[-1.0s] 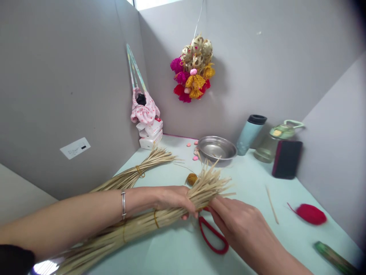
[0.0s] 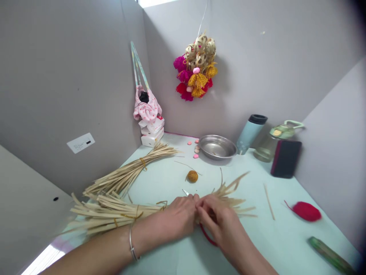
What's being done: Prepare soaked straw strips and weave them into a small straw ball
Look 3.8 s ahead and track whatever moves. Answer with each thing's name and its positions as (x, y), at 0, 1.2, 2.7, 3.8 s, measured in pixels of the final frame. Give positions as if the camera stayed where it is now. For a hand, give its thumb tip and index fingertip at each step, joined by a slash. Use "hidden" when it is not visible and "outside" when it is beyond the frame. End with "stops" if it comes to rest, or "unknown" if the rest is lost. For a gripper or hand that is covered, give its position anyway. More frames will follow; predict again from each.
large bundle of straw strips: (154, 212) (160, 217) stops
short piece of yellow yarn: hidden (200, 208) (197, 198) (194, 196)
left hand: (196, 214)/(200, 209) (192, 203)/(191, 205) (191, 199)/(193, 204) (194, 196)/(194, 197)
right hand: (200, 206)/(203, 221) (199, 206)/(202, 214) (195, 195)/(195, 199) (193, 192)/(193, 198)

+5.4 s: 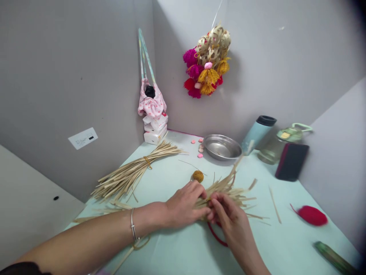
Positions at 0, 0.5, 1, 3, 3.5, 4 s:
small ball of yellow yarn: (198, 176) (198, 176) (200, 165) (252, 206) (247, 211) (249, 200)
short piece of yellow yarn: (208, 201) (230, 196) (261, 188) (266, 217) (255, 190) hidden
long piece of yellow yarn: hidden hidden hidden (279, 177) (301, 159) (352, 126)
left hand: (210, 210)/(205, 201) (208, 200)/(201, 193) (203, 170)/(202, 165) (303, 149)/(294, 154) (353, 113)/(347, 121) outside

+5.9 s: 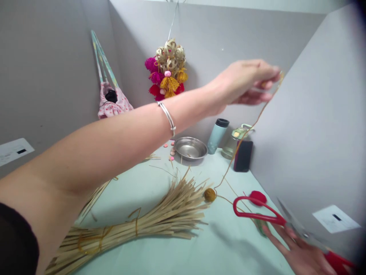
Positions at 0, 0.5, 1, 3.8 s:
red-handled scissors: hidden hidden (286, 237) (233, 207)
long piece of yellow yarn: (252, 128) (249, 210) (252, 152) hidden
left hand: (277, 78)/(276, 82) (258, 170)/(261, 174) (301, 105)/(302, 108) (170, 212)/(162, 194)

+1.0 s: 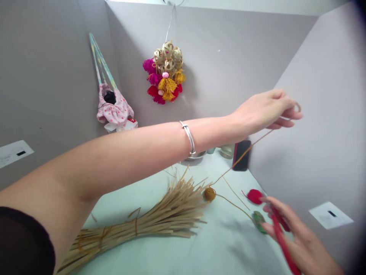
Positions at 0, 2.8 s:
red-handled scissors: (280, 233) (231, 206)
left hand: (292, 105)/(293, 108) (169, 211)/(161, 194)

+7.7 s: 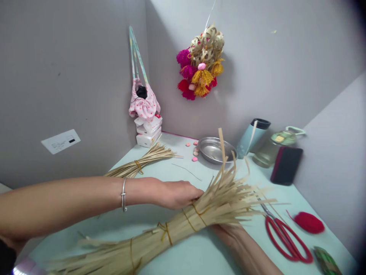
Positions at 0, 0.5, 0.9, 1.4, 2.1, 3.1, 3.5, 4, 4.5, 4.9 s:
large bundle of straw strips: (169, 232) (168, 239) (170, 242) (171, 246) (178, 259) (181, 246) (177, 245) (176, 243) (176, 242) (174, 244)
long piece of yellow yarn: (198, 215) (196, 220) (193, 224) (197, 225) (199, 225) (212, 222) (210, 222) (209, 232) (202, 219) (199, 221)
left hand: (195, 206)/(198, 210) (189, 212)/(189, 215) (190, 218)/(190, 218) (192, 219)/(189, 216) (202, 216)/(198, 217) (222, 231)/(218, 225) (217, 211)/(215, 215) (216, 222)/(218, 229) (197, 234)/(191, 214) (193, 239)/(187, 220)
right hand: (207, 196)/(198, 196) (205, 236)/(200, 230) (200, 216)/(199, 223) (210, 210)/(213, 223) (210, 235)/(197, 232) (221, 223)/(218, 219) (214, 223)/(212, 218) (202, 225)/(208, 238) (211, 215)/(206, 224) (208, 225)/(205, 237)

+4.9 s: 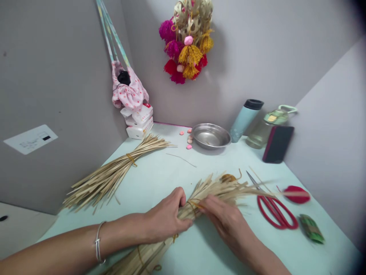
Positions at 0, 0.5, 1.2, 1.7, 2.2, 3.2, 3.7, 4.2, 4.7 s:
large bundle of straw strips: (170, 229) (170, 232) (170, 234) (173, 232) (172, 231) (168, 231) (168, 234) (167, 237) (163, 233)
long piece of yellow yarn: (193, 205) (194, 205) (198, 202) (197, 204) (196, 203) (197, 205) (191, 218) stops
left hand: (189, 222)/(183, 206) (188, 222)/(189, 210) (186, 223)/(190, 211) (186, 226)/(201, 213) (191, 226)/(191, 206) (201, 225)/(194, 207) (200, 230)/(201, 212) (203, 245)/(202, 232) (199, 230)/(196, 208)
right hand: (202, 208)/(199, 219) (202, 208)/(202, 220) (206, 202)/(206, 216) (204, 208)/(198, 215) (202, 207)/(201, 224) (208, 209)/(202, 217) (189, 237)/(189, 255) (196, 218)/(198, 243) (199, 214)/(204, 235)

